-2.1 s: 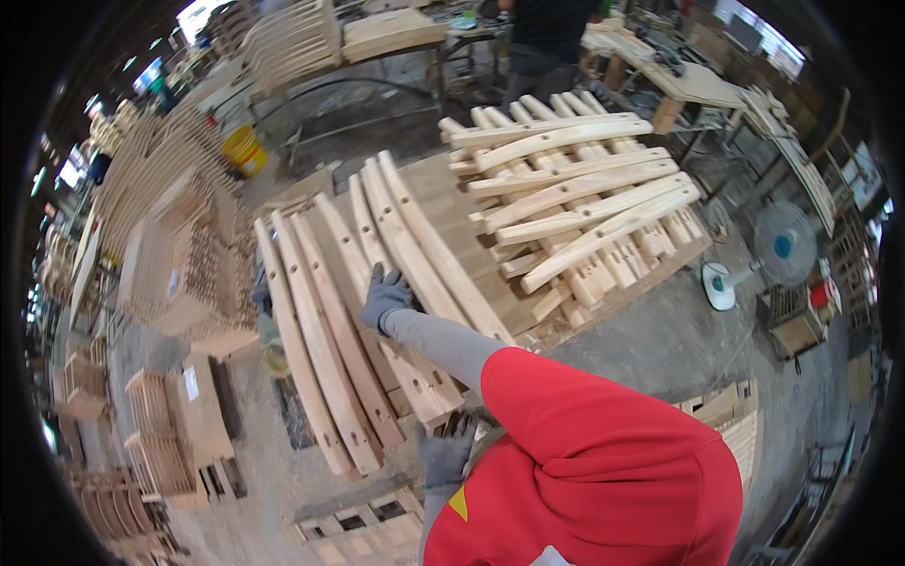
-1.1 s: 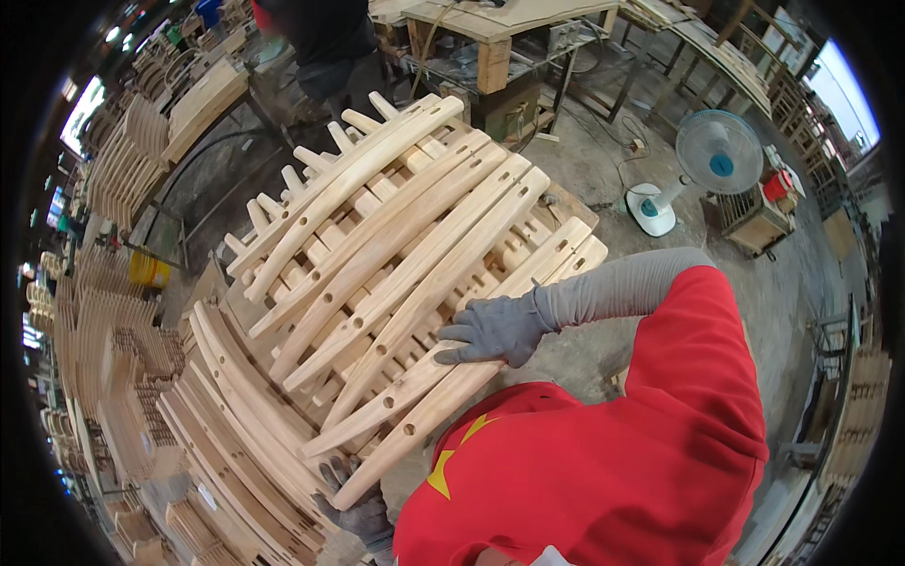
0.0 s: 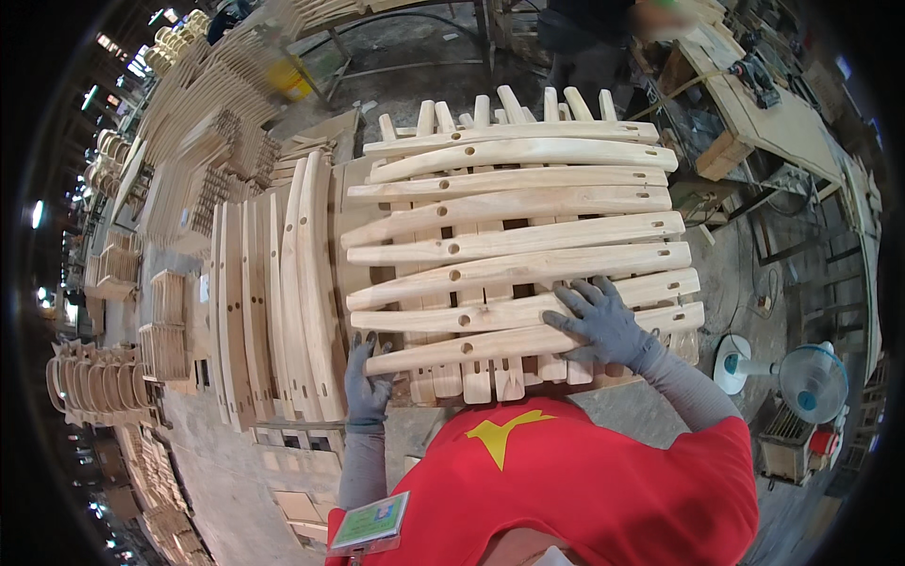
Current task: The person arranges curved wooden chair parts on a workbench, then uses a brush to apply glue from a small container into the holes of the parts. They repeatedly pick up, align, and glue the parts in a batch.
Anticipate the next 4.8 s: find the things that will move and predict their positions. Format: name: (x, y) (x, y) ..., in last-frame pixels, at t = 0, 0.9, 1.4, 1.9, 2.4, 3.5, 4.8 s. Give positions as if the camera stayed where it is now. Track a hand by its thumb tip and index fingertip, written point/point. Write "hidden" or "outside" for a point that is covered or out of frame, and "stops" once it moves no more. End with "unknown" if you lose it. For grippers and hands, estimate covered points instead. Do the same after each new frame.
pair of curved wooden chair parts: (523, 328) (504, 279) (535, 261) stops
pair of curved wooden chair parts: (276, 304) (276, 304) (276, 304) (276, 327) (262, 347) (526, 354) (540, 325)
left hand: (360, 350)/(361, 333) (327, 363)/(324, 353) (293, 386)/(304, 382) (293, 408)/(286, 400) (248, 421)/(271, 403) (369, 393)/(385, 383) (266, 438)/(260, 428)
right hand: (565, 356)/(549, 312) (565, 308)/(561, 260) (353, 396)/(333, 362) (270, 327)/(294, 286) (229, 326)/(259, 295) (557, 378)/(537, 331) (351, 376)/(337, 359)

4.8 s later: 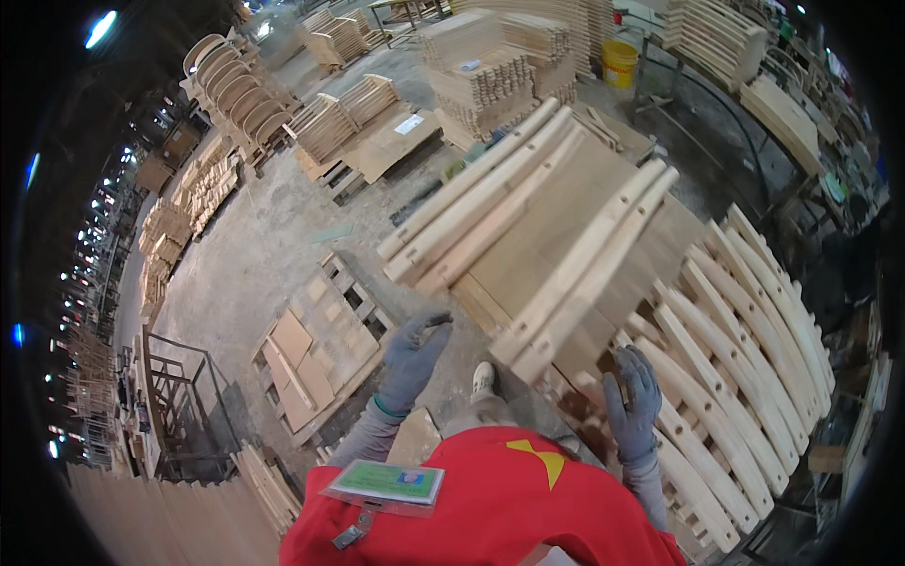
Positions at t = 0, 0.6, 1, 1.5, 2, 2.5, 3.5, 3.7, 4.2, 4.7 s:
white glue cup with flat grey handle: (454, 173) (454, 173) (454, 173) (453, 179) (452, 185) (373, 138) (725, 441) (757, 441) (789, 422) (793, 449)
thin wooden glue brush: hidden hidden (413, 138) (581, 197) (613, 368) (634, 484) outside outside (810, 487) (790, 525)
left hand: (446, 332)/(445, 315) (434, 211)/(430, 207) (411, 162)/(420, 173) (511, 142)/(521, 126) (463, 153)/(474, 145) (342, 134)/(353, 123) (724, 411)/(750, 401) (755, 429)/(775, 392) (798, 388)/(806, 372) (801, 419)/(810, 397)
right hand: (610, 379)/(618, 358) (488, 261)/(486, 236) (455, 234)/(479, 182) (577, 199)/(583, 186) (621, 343)/(631, 332) (628, 471)/(649, 462) outside (753, 559)/(768, 555) (805, 467)/(813, 463) (781, 525)/(791, 522)

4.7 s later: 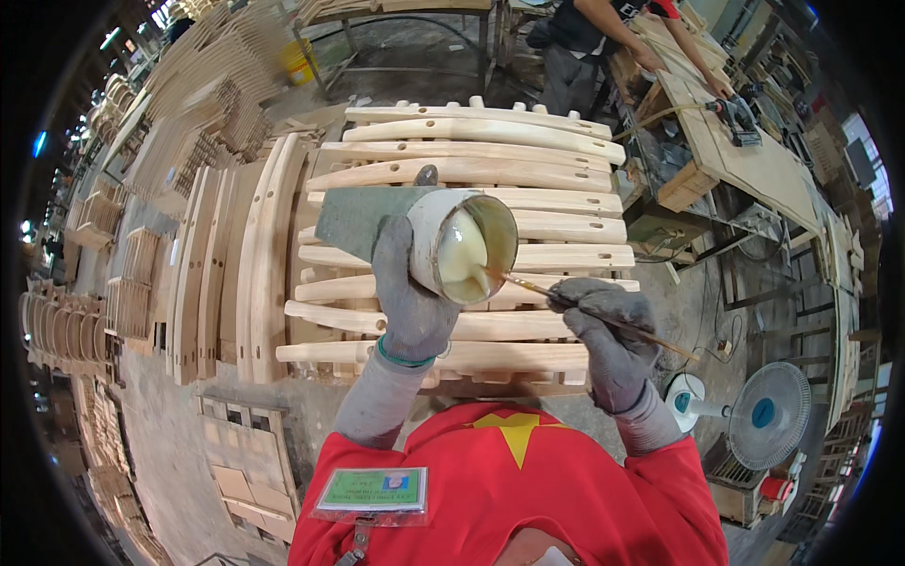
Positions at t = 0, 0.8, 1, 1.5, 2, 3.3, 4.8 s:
white glue cup with flat grey handle: (458, 245) (525, 218) (513, 203) (497, 202) stops
thin wooden glue brush: (594, 314) (628, 275) (604, 222) (631, 144) (626, 144) (605, 198) (629, 167)
left hand: (383, 223)/(423, 183) (480, 192)/(499, 165) (476, 185)/(498, 171) (457, 184)/(482, 175) (457, 184)/(483, 176) (465, 182)/(490, 169) (466, 186)/(488, 177)
right hand: (575, 326)/(585, 311) (628, 281)/(627, 270) (629, 221)/(624, 213) (621, 138)/(622, 140) (615, 136)/(616, 137) (583, 202)/(584, 189) (626, 159)/(624, 160)

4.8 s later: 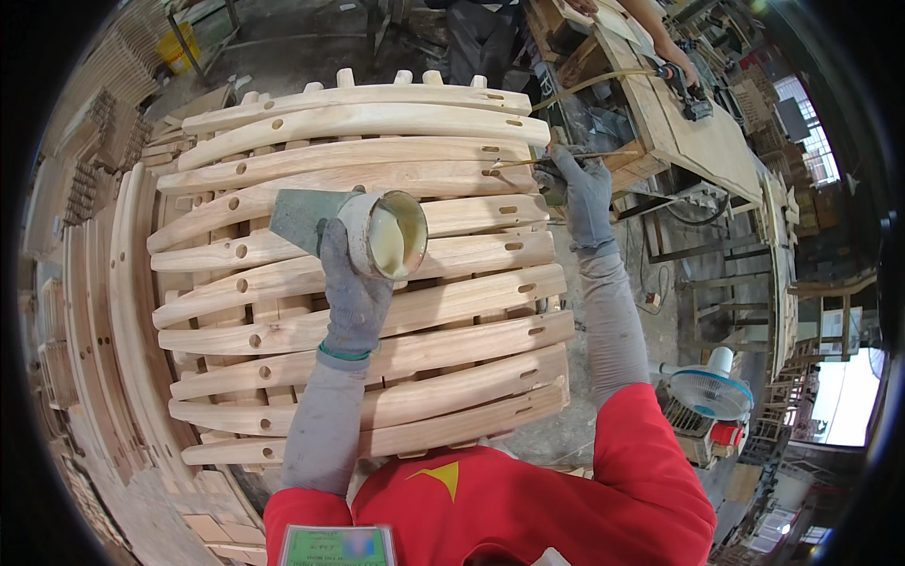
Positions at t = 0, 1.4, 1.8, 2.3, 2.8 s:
white glue cup with flat grey handle: (382, 236) (389, 230) (309, 273) (138, 348) (141, 332)
thin wooden glue brush: (563, 158) (562, 163) (481, 296) (234, 462) (235, 413)
left hand: (323, 226)/(357, 197) (333, 217)/(369, 188) (240, 260)/(291, 225) (102, 368)/(122, 305) (102, 334)/(120, 286)
right hand: (559, 149)/(555, 147) (557, 157)/(557, 150) (462, 294)/(466, 270) (229, 453)/(212, 459) (239, 418)/(237, 406)

